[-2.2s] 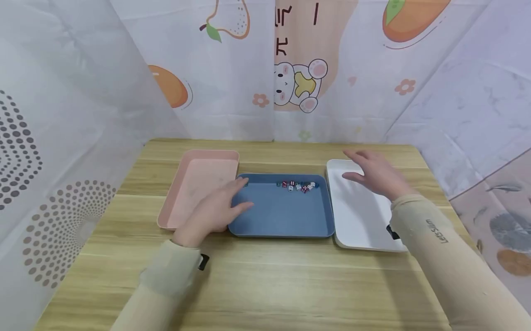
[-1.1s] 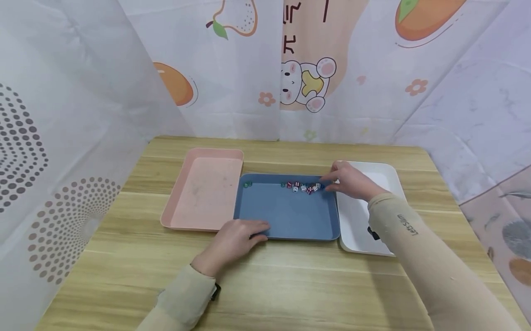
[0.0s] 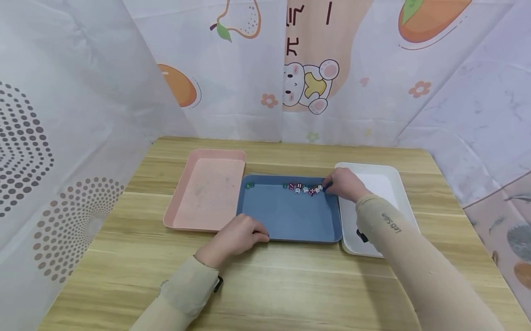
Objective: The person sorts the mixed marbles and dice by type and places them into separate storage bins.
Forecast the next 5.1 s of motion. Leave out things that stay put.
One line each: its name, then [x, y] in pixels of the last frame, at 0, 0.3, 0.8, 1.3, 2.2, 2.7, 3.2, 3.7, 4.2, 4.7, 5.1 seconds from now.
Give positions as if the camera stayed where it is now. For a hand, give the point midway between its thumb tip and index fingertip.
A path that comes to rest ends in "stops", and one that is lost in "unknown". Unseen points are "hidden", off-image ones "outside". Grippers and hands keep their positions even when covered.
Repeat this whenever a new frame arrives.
dark glass marble: [325, 188] [324, 187] [324, 187] [322, 189] [345, 180] [347, 183] [346, 185] [339, 192] [339, 192] hidden hidden
right hand: [326, 191] [325, 192] [324, 192] [323, 190] [345, 181] [346, 184] [348, 183] [344, 177] [327, 184] [322, 189] [320, 190]

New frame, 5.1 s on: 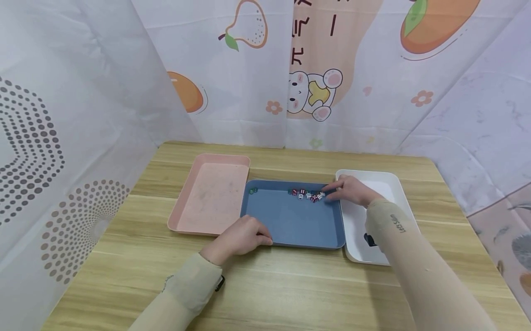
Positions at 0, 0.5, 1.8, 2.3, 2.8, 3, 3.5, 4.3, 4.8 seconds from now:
white die: [323, 194] [323, 195] [324, 196] [324, 196] [321, 187] [313, 185] [294, 180] [257, 179] [243, 180]
right hand: [323, 196] [323, 198] [324, 198] [324, 198] [319, 189] [311, 187] [292, 181] [255, 180] [240, 181]

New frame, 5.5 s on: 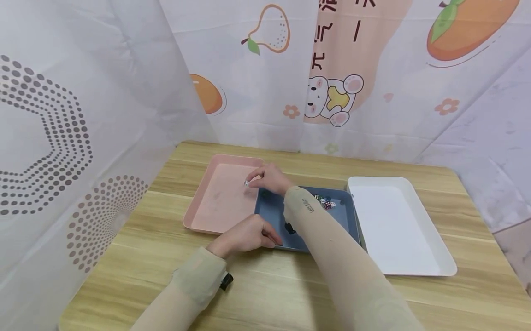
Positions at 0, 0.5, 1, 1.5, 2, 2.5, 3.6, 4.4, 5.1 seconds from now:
right hand: [244, 184] [240, 188] [241, 191] [243, 191] [258, 178] [298, 170] [340, 180] [341, 193] [344, 203]

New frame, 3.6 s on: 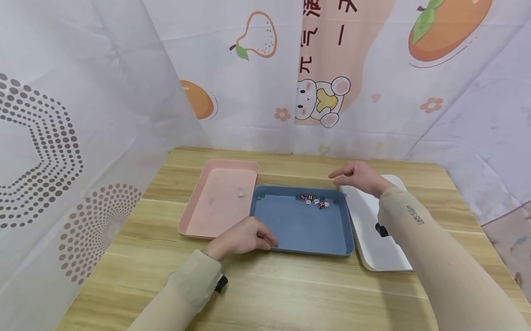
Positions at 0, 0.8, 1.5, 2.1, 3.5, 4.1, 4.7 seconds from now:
green glass marble: [336, 200] [336, 200] [336, 200] [335, 201] [344, 192] [355, 196] [353, 200]
right hand: [331, 180] [333, 192] [336, 203] [335, 205] [343, 194] [354, 198] [353, 201]

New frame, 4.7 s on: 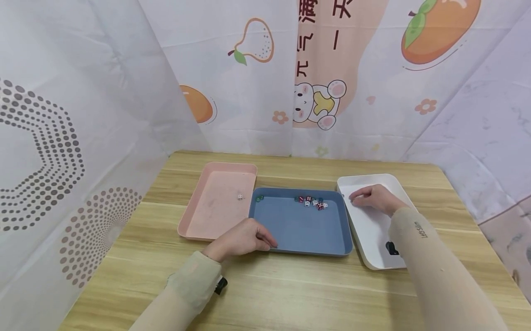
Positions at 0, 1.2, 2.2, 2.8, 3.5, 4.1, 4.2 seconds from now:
right hand: [351, 202] [323, 198] [321, 201] stops

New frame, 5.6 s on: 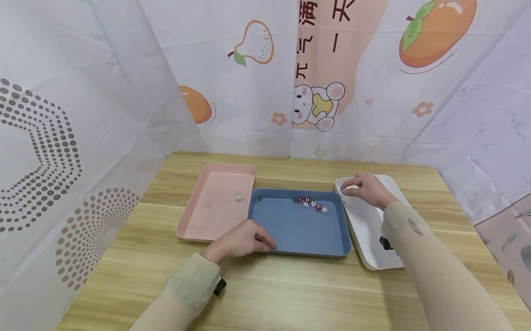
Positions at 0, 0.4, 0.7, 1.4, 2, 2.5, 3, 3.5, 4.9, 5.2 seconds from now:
teal glass marble: [342, 190] [351, 189] [359, 191] [368, 197] [367, 197] [368, 198] [370, 198] [367, 188] stops
right hand: [341, 193] [351, 191] [358, 192] [370, 200] [369, 201] [369, 202] [371, 201] [372, 194] [363, 205] [355, 218]

